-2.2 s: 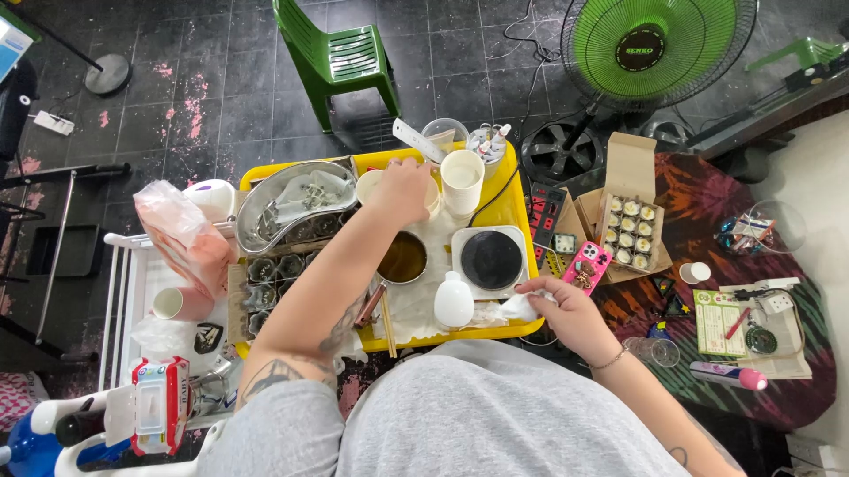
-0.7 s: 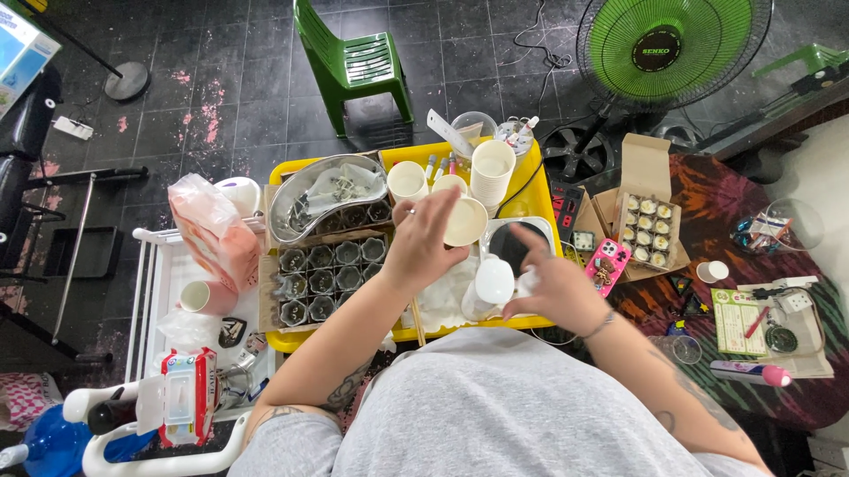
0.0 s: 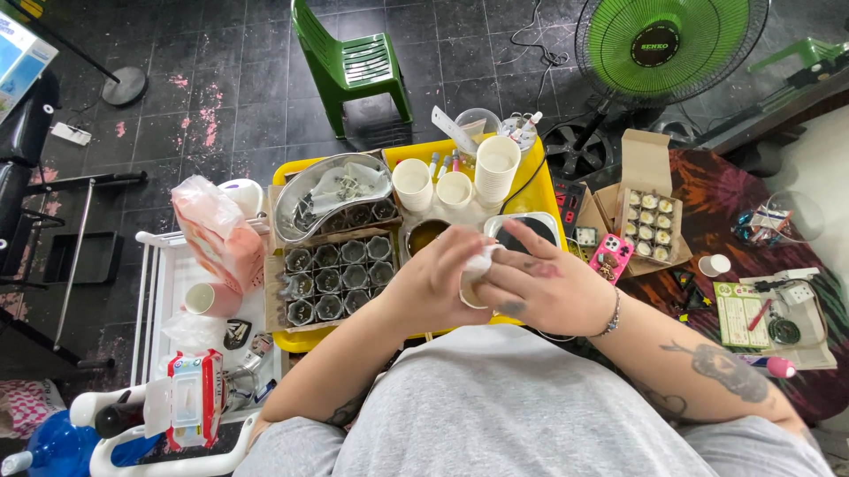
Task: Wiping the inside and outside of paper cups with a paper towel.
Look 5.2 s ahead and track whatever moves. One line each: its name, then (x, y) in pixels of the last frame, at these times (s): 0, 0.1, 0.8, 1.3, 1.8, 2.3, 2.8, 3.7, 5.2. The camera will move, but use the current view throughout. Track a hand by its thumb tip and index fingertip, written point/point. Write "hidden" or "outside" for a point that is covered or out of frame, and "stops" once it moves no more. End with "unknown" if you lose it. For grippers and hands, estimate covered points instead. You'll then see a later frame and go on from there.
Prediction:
white paper towel: (478, 265) (486, 252) (475, 273) (470, 284) (475, 295) (481, 306) (514, 276) hidden (520, 214)
white paper cup: (475, 284) (473, 279) (474, 256) (464, 270) (466, 275) (467, 275) (477, 239) (469, 260) (487, 259)
left hand: (496, 311)/(488, 239) (493, 301)/(483, 248) (486, 290)/(467, 212) (467, 314)/(469, 211) (484, 329)/(477, 226) (478, 312)/(467, 235) (485, 277)/(478, 219) (443, 231)/(467, 234) (471, 279)/(463, 280)
right hand: (500, 299)/(476, 291) (498, 289)/(469, 270) (475, 289)/(469, 268) (472, 327)/(466, 283) (474, 304)/(462, 274) (470, 333)/(481, 287) (482, 276)/(501, 258) (481, 296)/(493, 301) (580, 196)/(582, 177)

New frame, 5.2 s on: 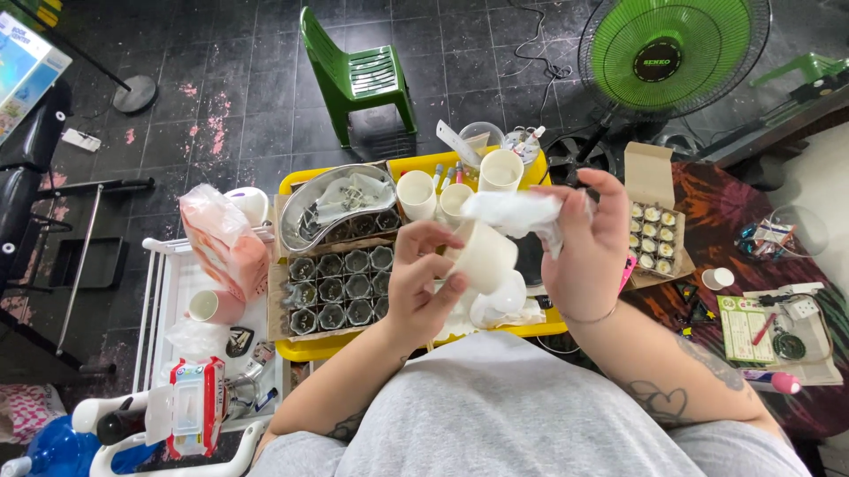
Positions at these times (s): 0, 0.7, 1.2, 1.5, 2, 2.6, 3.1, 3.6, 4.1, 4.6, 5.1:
white paper towel: (517, 213) (516, 243) (465, 225) (492, 241) (535, 266) (515, 269) (643, 262) (624, 280) (614, 296) (607, 293) (577, 251)
white paper cup: (483, 257) (501, 277) (503, 280) (503, 273) (471, 247) (451, 236) (406, 177) (414, 182) stops
white paper cup: (455, 200) (455, 200) (455, 200) (455, 200) (455, 200) (455, 200) (455, 200) (455, 200) (455, 200) (466, 189) (526, 240)
left hand: (467, 277)/(459, 278) (499, 321)/(487, 307) (505, 326)/(504, 296) (494, 291)/(502, 304) (453, 262)/(469, 245) (428, 247)/(447, 222) (418, 194)/(414, 194) (464, 196)/(450, 166) (455, 184)/(461, 165) (448, 214)/(463, 166) (514, 286)/(523, 187)
right hand: (576, 196)/(578, 177) (534, 245)/(501, 224) (521, 277)/(497, 248) (517, 241)/(477, 236) (572, 258)/(596, 206) (513, 286)/(526, 238) (644, 251)/(648, 228) (634, 263)/(636, 247) (630, 280)/(626, 268) (623, 280)/(618, 265) (600, 235)/(622, 221)

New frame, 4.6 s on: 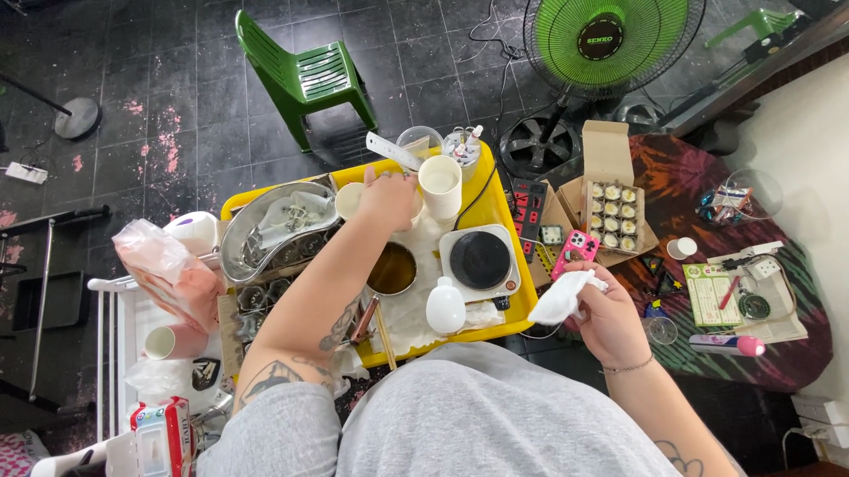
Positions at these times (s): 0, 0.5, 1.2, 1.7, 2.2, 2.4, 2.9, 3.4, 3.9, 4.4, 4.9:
white paper towel: (562, 297) (516, 269) (437, 341) (426, 320) (454, 304) hidden hidden hidden (439, 332) (436, 346) (417, 355)
white paper cup: (411, 205) (449, 273) (411, 310) (405, 326) (419, 342) (422, 349) (408, 319) (394, 304) (404, 339) (404, 329) (391, 323)
left hand: (402, 230)/(411, 178) (455, 313)/(448, 213) (441, 332)/(399, 301) (442, 348)/(412, 307) (442, 369)/(442, 312) (432, 381)/(443, 306) (428, 340)/(405, 297) (427, 328)/(399, 297) (390, 342)/(422, 301) (411, 342)/(425, 294) (405, 365)/(387, 284)
right hand: (577, 281)/(571, 267) (537, 249)/(555, 235) (430, 359)/(426, 344) (430, 335)/(416, 320) (478, 349)/(475, 347) (457, 338)/(447, 335) (441, 314)/(424, 305) (442, 304)/(417, 294) (478, 349)/(453, 359) (452, 346)/(417, 340) (438, 354)/(424, 351)

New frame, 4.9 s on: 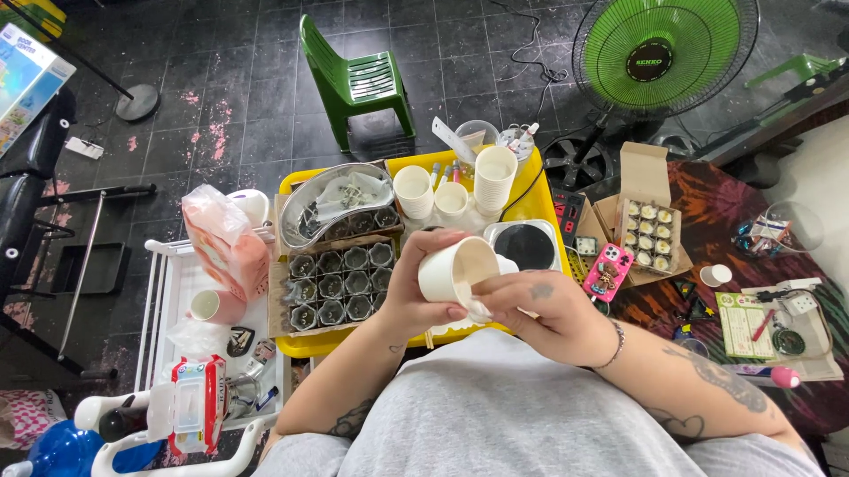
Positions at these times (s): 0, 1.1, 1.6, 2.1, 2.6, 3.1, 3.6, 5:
white paper towel: (478, 309) (494, 246) (484, 263) (476, 239) (499, 249) (505, 219) (509, 256) (594, 256)
white paper cup: (459, 273) (486, 274) (481, 274) (500, 280) (503, 285) (492, 265) (482, 264) (410, 191)
left hand: (466, 316)/(454, 240) (486, 289)/(466, 288) (507, 319)/(503, 286) (493, 303)/(505, 293) (497, 318)/(508, 289) (494, 302)/(498, 286) (468, 279)/(483, 250) (419, 202)/(409, 192)
right hand: (497, 310)/(487, 304) (504, 271)/(501, 255) (499, 290)/(496, 270) (505, 293)/(486, 245) (485, 325)/(491, 271) (531, 290)/(516, 232) (515, 280)/(500, 273) (618, 270)/(616, 258)

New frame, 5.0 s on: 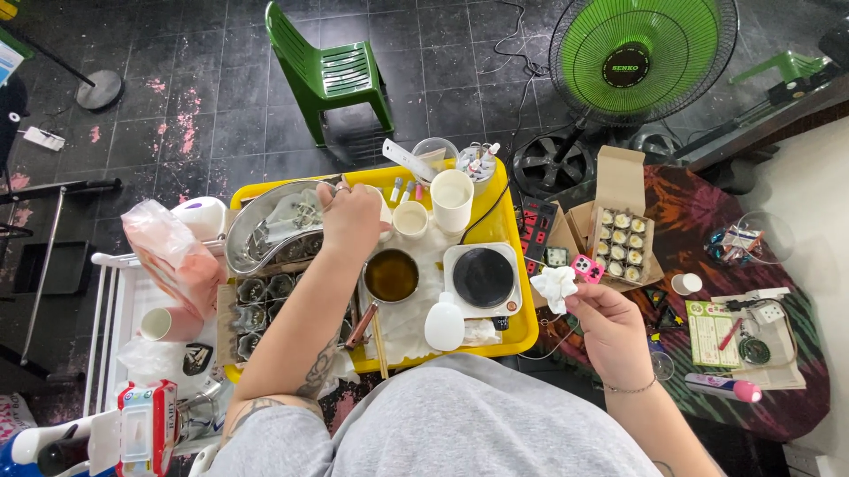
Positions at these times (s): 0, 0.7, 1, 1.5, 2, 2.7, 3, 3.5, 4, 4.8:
white paper towel: (553, 286) (548, 290) (542, 290) (539, 290) (538, 293) (536, 294) (534, 292) (535, 292) (492, 262) (435, 291)
white paper cup: (410, 219) (410, 219) (410, 219) hidden hidden hidden hidden (419, 225) (453, 259) (418, 330)
left hand: (379, 222)/(368, 212) (415, 214)/(426, 188) (413, 239)/(418, 198) (411, 239)/(427, 191) (417, 242)/(424, 192) (418, 237)/(429, 196) (425, 228)/(422, 184) (421, 230)/(418, 200) (453, 248)/(449, 217) (399, 344)/(399, 331)
right hand: (577, 302)/(575, 289) (569, 305)/(567, 291) (566, 305)/(565, 291) (564, 305)/(561, 293) (561, 306)/(559, 294) (557, 306)/(554, 294) (557, 305)/(553, 293) (557, 299)/(553, 287) (506, 278)/(504, 265) (447, 302)/(432, 286)

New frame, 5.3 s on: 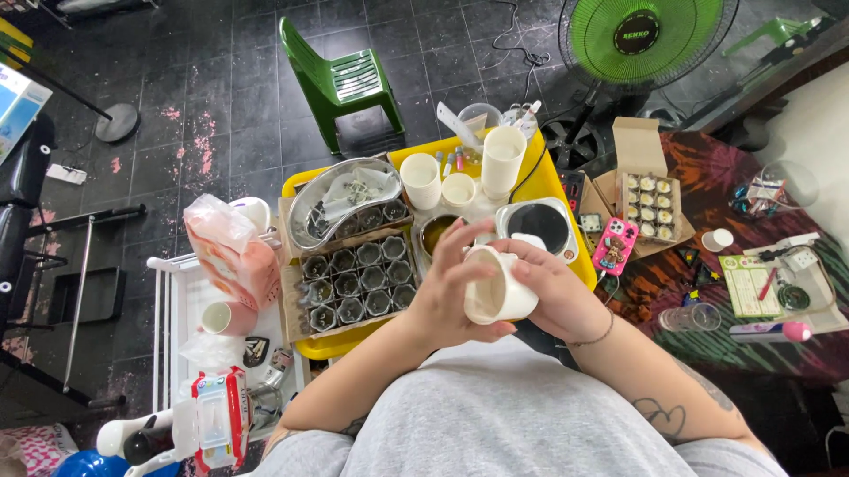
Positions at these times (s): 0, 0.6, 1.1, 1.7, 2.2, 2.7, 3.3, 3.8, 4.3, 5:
white paper towel: (517, 246) (462, 265) (471, 272) (437, 283) (400, 295) (414, 294) (431, 292) hidden hidden (590, 226)
white paper cup: (499, 285) (421, 290) (397, 287) (419, 282) (398, 269) (403, 300) (433, 296) (462, 308) (483, 247) (416, 158)
left hand: (514, 326)/(494, 276) (456, 316)/(382, 273) (439, 306)/(349, 268) (451, 300)/(398, 257) (424, 279)/(378, 289) (411, 337)/(407, 227) (451, 330)/(432, 234) (455, 310)/(517, 251) (497, 252)/(519, 243) (439, 169)/(403, 148)
right hand: (517, 256)/(480, 253) (480, 286)/(460, 262) (489, 279)/(474, 276) (414, 332)/(410, 282) (407, 352)/(395, 277) (435, 306)/(393, 300) (461, 342)/(452, 321) (505, 287)/(473, 287) (506, 304)/(483, 279) (605, 228)/(590, 209)

